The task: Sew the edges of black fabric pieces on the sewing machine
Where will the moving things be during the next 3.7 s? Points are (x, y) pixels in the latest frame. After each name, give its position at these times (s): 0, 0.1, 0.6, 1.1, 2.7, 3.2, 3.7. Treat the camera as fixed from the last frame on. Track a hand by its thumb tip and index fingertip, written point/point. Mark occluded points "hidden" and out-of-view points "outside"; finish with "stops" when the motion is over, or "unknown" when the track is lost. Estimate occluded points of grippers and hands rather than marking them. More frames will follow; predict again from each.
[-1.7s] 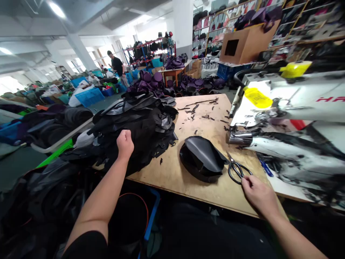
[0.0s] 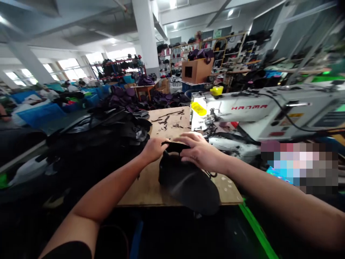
black fabric side band: (168, 153) (163, 154) (167, 140) (161, 173) hidden (181, 145) (193, 145)
black oval leather panel: (190, 183) (190, 179) (184, 182) (185, 182) (164, 135) stops
left hand: (168, 144)/(172, 143) (168, 145)/(171, 140) (169, 142)/(169, 143) (172, 142)/(172, 143) (184, 130)/(184, 130) (183, 142)/(185, 140) (191, 145)/(194, 140)
right hand: (181, 158)/(182, 158) (181, 148)/(185, 150) (181, 140)/(183, 142) (188, 141)/(190, 142) unknown

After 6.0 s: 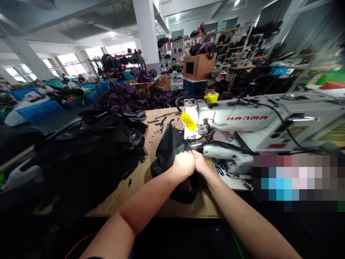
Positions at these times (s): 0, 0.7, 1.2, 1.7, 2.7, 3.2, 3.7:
black fabric side band: (184, 191) (183, 185) (181, 172) (178, 171) (179, 172) (178, 171) (178, 169)
black oval leather panel: (170, 151) (173, 148) (172, 139) (168, 135) (162, 142) (159, 146) (162, 141)
left hand: (190, 158)/(190, 154) (189, 163)/(188, 163) (185, 154)/(187, 149) (185, 154)/(184, 155) (186, 154)/(186, 154) (188, 155)/(184, 155) (189, 153)/(187, 152)
right hand: (188, 152)/(190, 157) (197, 175)/(190, 172) (193, 157)/(189, 156) (193, 165)/(193, 161) (191, 156)/(189, 156) (189, 157)/(190, 157) (189, 160)/(189, 156)

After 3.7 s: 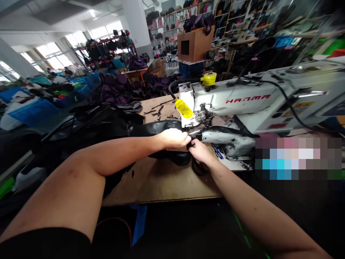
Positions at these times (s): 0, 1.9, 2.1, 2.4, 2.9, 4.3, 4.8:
black fabric side band: (177, 158) (153, 135) (154, 133) (153, 133) (152, 132) (148, 160) (148, 162)
black oval leather panel: (159, 132) (169, 133) (169, 129) (169, 128) (168, 124) (154, 137) (158, 140)
left hand: (187, 142)/(185, 140) (189, 149)/(189, 147) (187, 149)/(188, 139) (185, 148)/(185, 147) (185, 142)/(182, 139) (189, 146)/(188, 143) (151, 124)/(149, 128)
right hand: (188, 147)/(188, 144) (187, 144)/(187, 150) (186, 140)/(186, 144) (186, 146)/(190, 153) (186, 137)/(187, 142) stops

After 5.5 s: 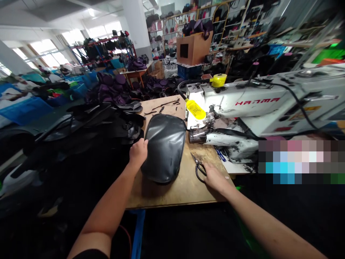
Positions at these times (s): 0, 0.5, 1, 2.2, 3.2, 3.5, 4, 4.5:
black-handled scissors: (199, 167) (191, 143) (193, 168) (191, 164) stops
black fabric side band: (160, 181) (158, 190) (135, 108) hidden hidden hidden hidden hidden
black oval leather panel: (164, 147) (163, 152) (137, 81) hidden hidden hidden hidden hidden
black fabric band with orange trim: hidden hidden hidden hidden (168, 175) (161, 173) (160, 177) (167, 182)
left hand: (147, 141)/(146, 146) (145, 145)/(142, 153) (114, 91)/(113, 86) unknown
right hand: (207, 176)/(201, 165) (185, 136)/(186, 143) (194, 172)/(192, 164) (195, 168)/(195, 169) (188, 167)/(189, 161) (165, 177)/(158, 162) (182, 161)/(176, 157) (247, 254)/(223, 224)

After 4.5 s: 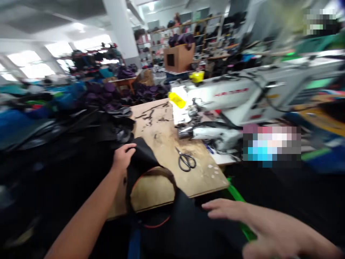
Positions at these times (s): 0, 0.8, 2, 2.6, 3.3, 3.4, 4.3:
black fabric band with orange trim: (159, 180) (161, 170) (167, 209) (175, 199) (176, 191) (177, 191) (172, 189)
black rounded leather panel: hidden (224, 167) (146, 170) (162, 158) (167, 159) (168, 159) (173, 149)
left hand: (135, 149)/(135, 146) (164, 145)/(164, 145) (155, 146)/(150, 143) (167, 136)/(170, 138) (174, 134)/(174, 136) (176, 135)/(176, 137) (175, 127)/(176, 126)
right hand: (238, 235)/(214, 211) (231, 162)/(221, 157) (163, 157)/(178, 162) (171, 148)/(176, 154) (176, 144)/(178, 149) (177, 143)/(179, 148) (178, 133)/(179, 137)

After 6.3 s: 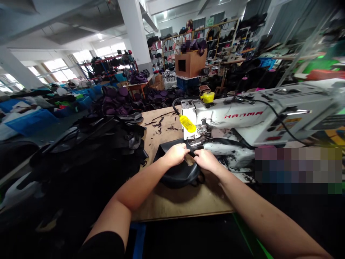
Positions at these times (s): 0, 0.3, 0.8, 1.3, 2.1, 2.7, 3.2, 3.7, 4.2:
black fabric band with orange trim: (180, 177) (180, 175) (182, 176) (184, 177) (198, 186) (185, 189) (187, 185) (189, 176) (193, 177)
left hand: (189, 152)/(187, 155) (190, 150)/(189, 151) (183, 175)/(176, 169) unknown
right hand: (197, 158)/(195, 160) (191, 152)/(189, 154) (192, 151)/(195, 157) (192, 152)/(194, 158) (191, 156)/(193, 159) (191, 152)/(192, 159) (191, 152)/(194, 155) (191, 153)/(190, 155) (297, 183)/(302, 184)

